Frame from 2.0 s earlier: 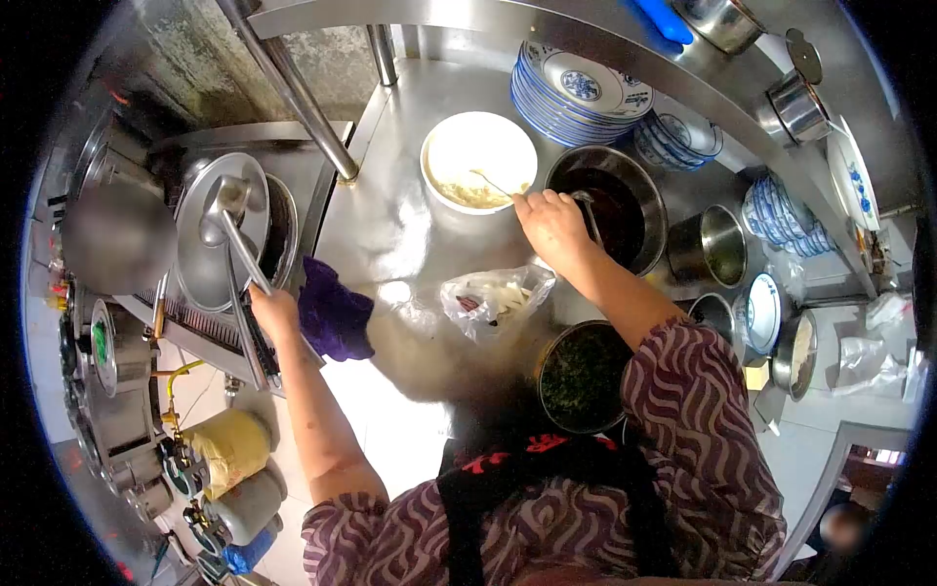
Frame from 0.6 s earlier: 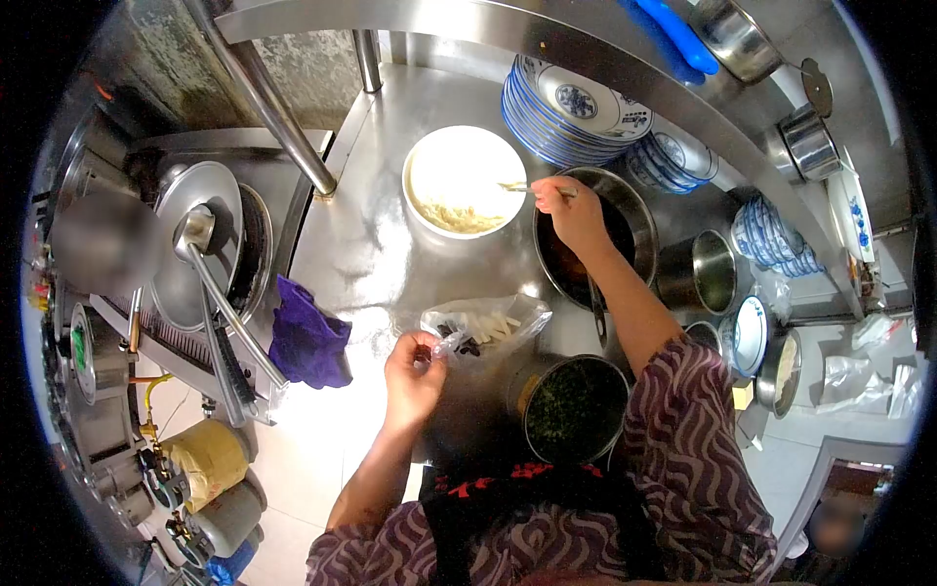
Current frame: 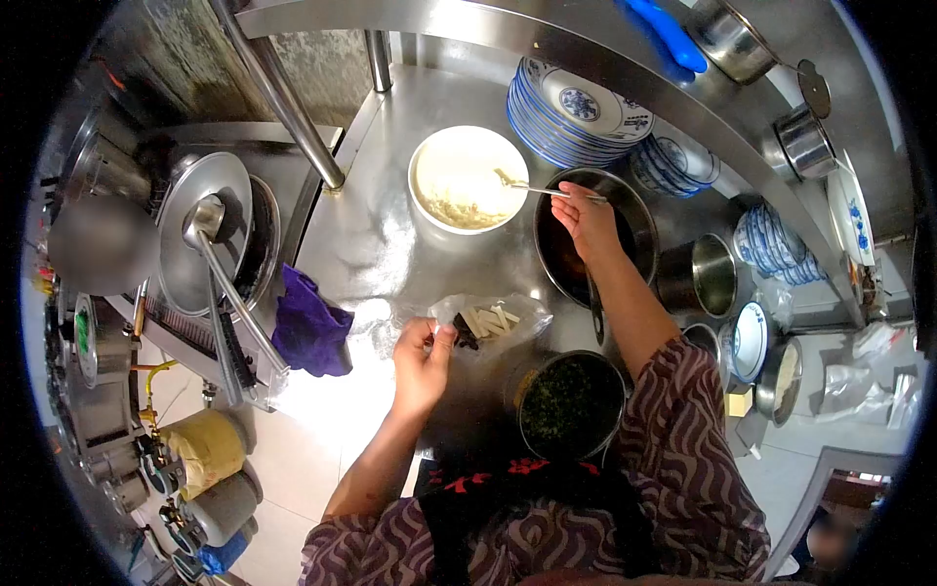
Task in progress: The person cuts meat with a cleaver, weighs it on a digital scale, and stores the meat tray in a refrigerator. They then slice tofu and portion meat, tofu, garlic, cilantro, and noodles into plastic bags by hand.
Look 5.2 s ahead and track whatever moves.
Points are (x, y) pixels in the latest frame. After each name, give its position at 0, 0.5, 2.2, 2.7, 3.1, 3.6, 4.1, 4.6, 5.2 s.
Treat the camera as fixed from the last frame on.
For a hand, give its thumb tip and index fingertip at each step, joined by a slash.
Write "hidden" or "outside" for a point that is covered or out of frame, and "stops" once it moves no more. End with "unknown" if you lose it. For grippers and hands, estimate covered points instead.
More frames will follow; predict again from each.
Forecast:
small metal spoon: (539, 189) (544, 289) hidden hidden hidden hidden hidden hidden hidden
clear plastic bag with tofu slices: (488, 322) (487, 330) (722, 484) (726, 457) (719, 445) (720, 446) (720, 442) stops
clear plastic bowl: hidden hidden (702, 371) (702, 371) (702, 371) (724, 384) (719, 409) (726, 403) (738, 381)
portion of sliced meat: hidden hidden (700, 372) (700, 372) (700, 372) (724, 386) (713, 428) stops
left hand: (450, 325)/(447, 334) (434, 305)/(447, 302) (629, 428)/(638, 439) (715, 452)/(715, 449) (719, 435)/(726, 423) (709, 448)/(711, 432) (720, 430)/(720, 411) (723, 429)/(724, 409) (727, 423)/(728, 404)
right hand: (572, 186)/(562, 188) (612, 299)/(596, 294) (789, 504)/(788, 501) (738, 460)/(739, 451) (742, 414)/(730, 415) (742, 411)/(730, 411) (742, 431)/(745, 414) (744, 432)/(757, 412) (754, 417)/(754, 402)

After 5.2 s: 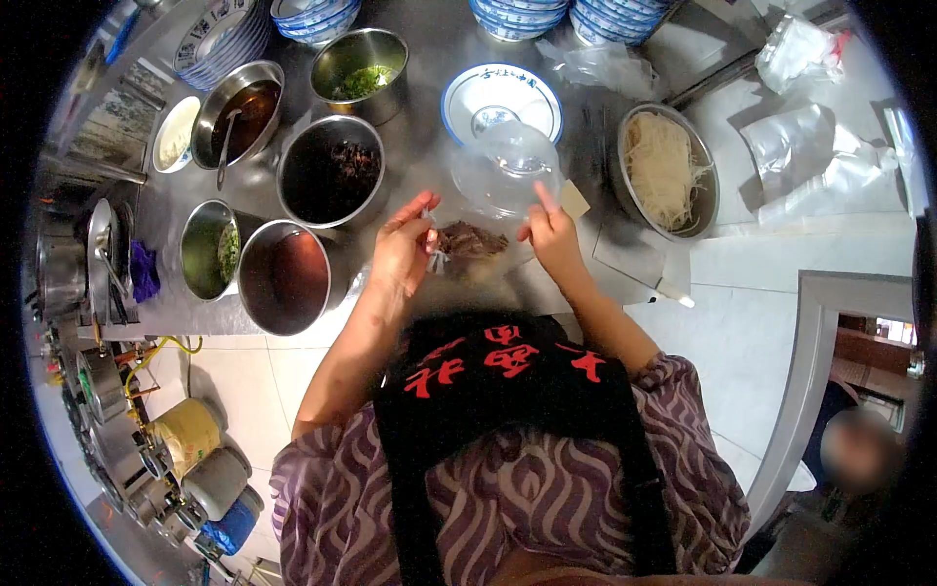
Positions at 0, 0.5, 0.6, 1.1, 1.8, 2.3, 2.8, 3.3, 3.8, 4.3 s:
clear plastic bag with tofu slices: (473, 251) (472, 242) (472, 246) (491, 265) (500, 281) (495, 281) hidden hidden hidden hidden
clear plastic bowl: (505, 168) (500, 118) stops
left hand: (428, 221)/(429, 195) (417, 253)/(411, 228) (407, 255)/(404, 230) (477, 280)/(477, 264) (498, 275)/(501, 263) (494, 283)/(497, 275) (478, 292)/(486, 279) (546, 273)/(549, 258) (533, 279)/(533, 260) (522, 297)/(515, 275)
right hand: (530, 208)/(532, 186) (515, 214)/(512, 184) (529, 237)/(524, 202) (538, 285)/(520, 267) (509, 269)/(498, 253) (502, 262)/(490, 248) (510, 299)/(506, 290) (525, 296)/(528, 285) (481, 283)/(481, 274) (473, 277)/(473, 270)

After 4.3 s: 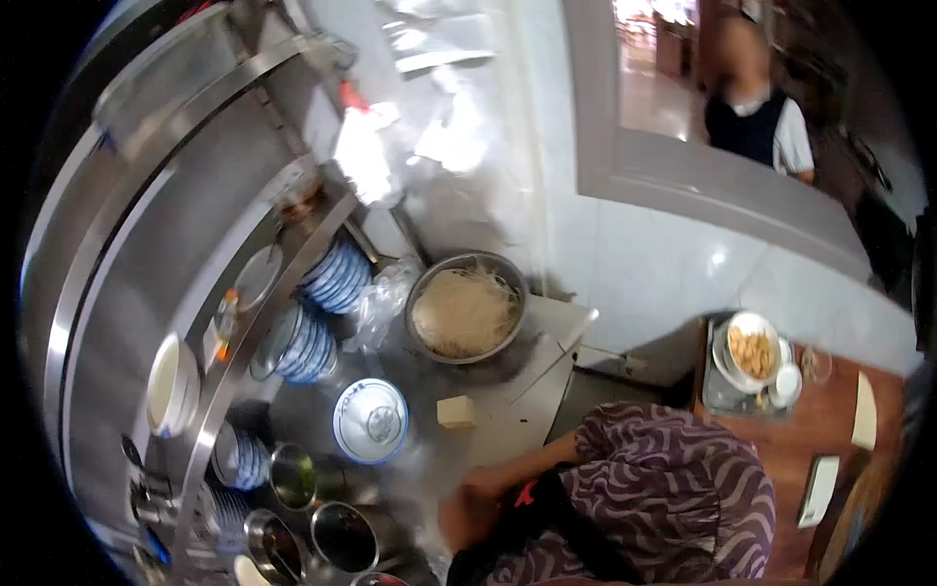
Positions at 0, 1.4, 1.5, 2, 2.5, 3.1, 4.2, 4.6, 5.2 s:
clear plastic bag with tofu slices: hidden (404, 471) (405, 472) (399, 475) (390, 485) (378, 498) hidden hidden hidden
thin clear plastic bag: hidden (430, 143) (430, 141) (393, 200) (419, 480) (426, 518) (475, 474) (548, 377) (605, 334)
left hand: (479, 492)/(467, 485) (417, 500)/(416, 496) (416, 501)/(418, 497) (417, 489)/(412, 485) (373, 474)/(380, 471) (386, 513)/(383, 508) (426, 471)/(445, 458) (536, 378)/(518, 343) (600, 321)/(587, 305)
right hand: (466, 503)/(464, 499) (405, 167)/(408, 158) (408, 165)/(408, 161) (390, 260)/(401, 252) (446, 480)/(431, 472) (416, 503)/(420, 506) (495, 447)/(493, 448) (745, 334)/(743, 326) (763, 339)/(763, 343)

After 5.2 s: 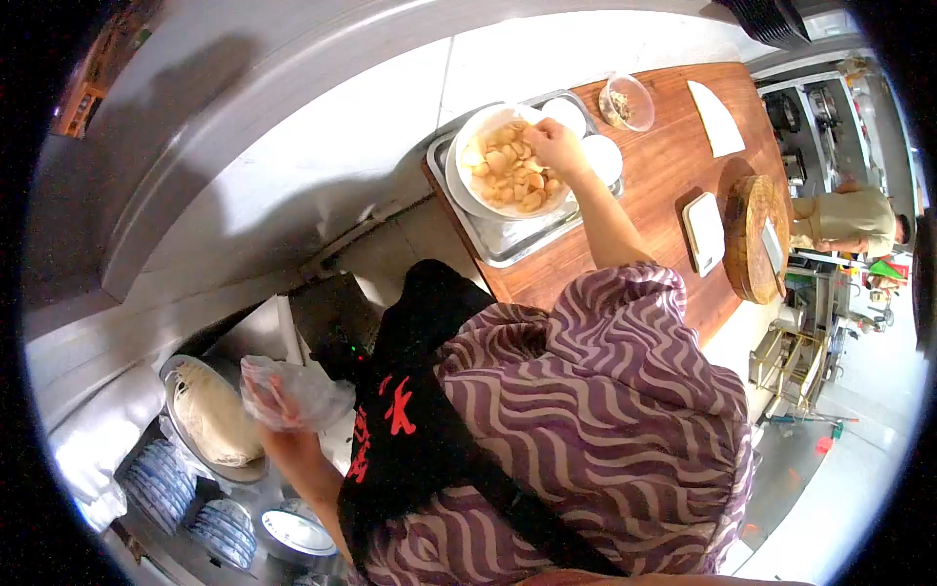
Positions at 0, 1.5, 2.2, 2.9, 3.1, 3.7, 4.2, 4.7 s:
thin clear plastic bag: (296, 393) (294, 353) (291, 344) (300, 353) (301, 357) (302, 354) stops
left hand: (276, 406)/(251, 377) (259, 354)/(258, 325) (252, 346)/(255, 316) (263, 355)/(262, 326) (264, 361)/(265, 332) (268, 358)/(271, 329) (268, 351)/(269, 325) (268, 350)/(267, 324)
right hand: (524, 135)/(528, 135) (566, 150)/(565, 153) (521, 142)/(524, 143) (512, 153)/(516, 152) (509, 155)/(515, 150) (511, 149)/(517, 145) (528, 132)/(512, 135) (508, 157)/(513, 156)

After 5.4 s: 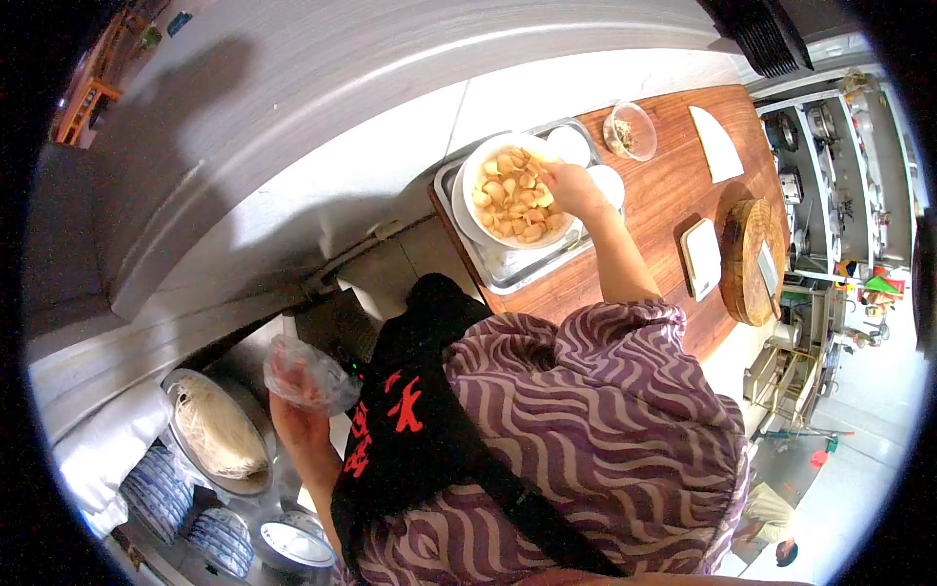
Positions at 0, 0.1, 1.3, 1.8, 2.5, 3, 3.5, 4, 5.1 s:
thin clear plastic bag: (310, 375) (311, 374) (305, 488) outside outside outside outside outside outside
handful of garlic cloves: (545, 176) (539, 165) hidden outside outside outside outside outside hidden
handful of chopped cilantro: hidden hidden hidden hidden (332, 576) (329, 578) (333, 579) outside outside
left hand: (277, 377)/(276, 349) (277, 374)/(277, 348) (316, 493)/(286, 477) outside outside outside outside outside outside
right hand: (545, 175)/(540, 173) (543, 170)/(537, 166) (255, 458)/(256, 453) outside (324, 581)/(328, 580) (329, 571)/(328, 572) (334, 574)/(334, 575) outside outside

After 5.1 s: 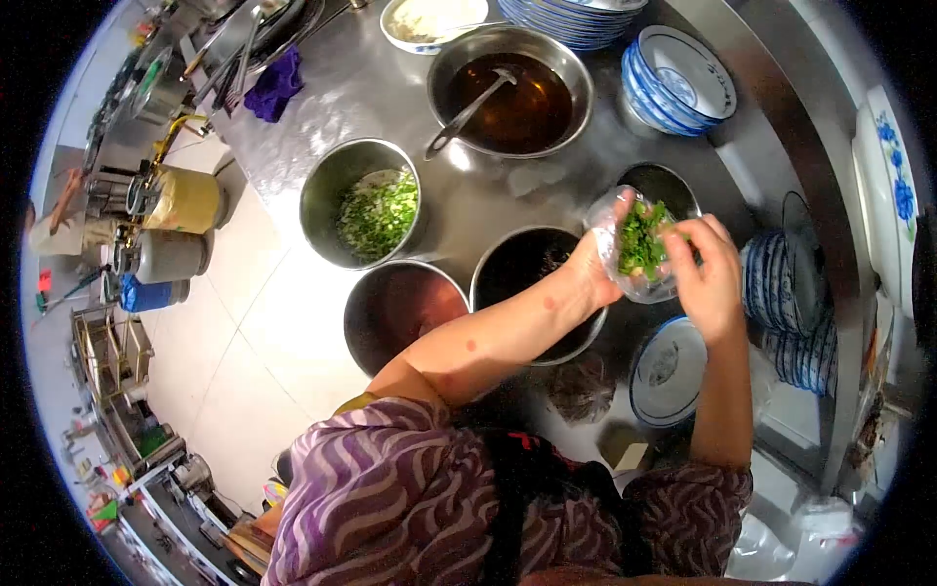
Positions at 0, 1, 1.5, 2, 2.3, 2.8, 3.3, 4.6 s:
thin clear plastic bag: (637, 245) (646, 255) (648, 271) (607, 408) (554, 413) (534, 421) (524, 418) (514, 447)
handful of chopped cilantro: (641, 239) (651, 250) (652, 264) (600, 409) (562, 416) (532, 406) (529, 410) (519, 445)
left hand: (625, 191)/(657, 213) (635, 199)/(667, 223) (646, 211)/(674, 239) (593, 359)/(612, 374) (518, 411)/(517, 393) (504, 403)/(502, 354) (491, 422)/(477, 383) (485, 433)/(495, 423)
right hand: (670, 244)/(678, 229) (668, 262)/(691, 254) (706, 242)/(705, 214) (666, 366)/(668, 357) (585, 422)/(593, 411) (643, 234)/(631, 210) (634, 230)/(629, 221) (524, 456)/(528, 451)

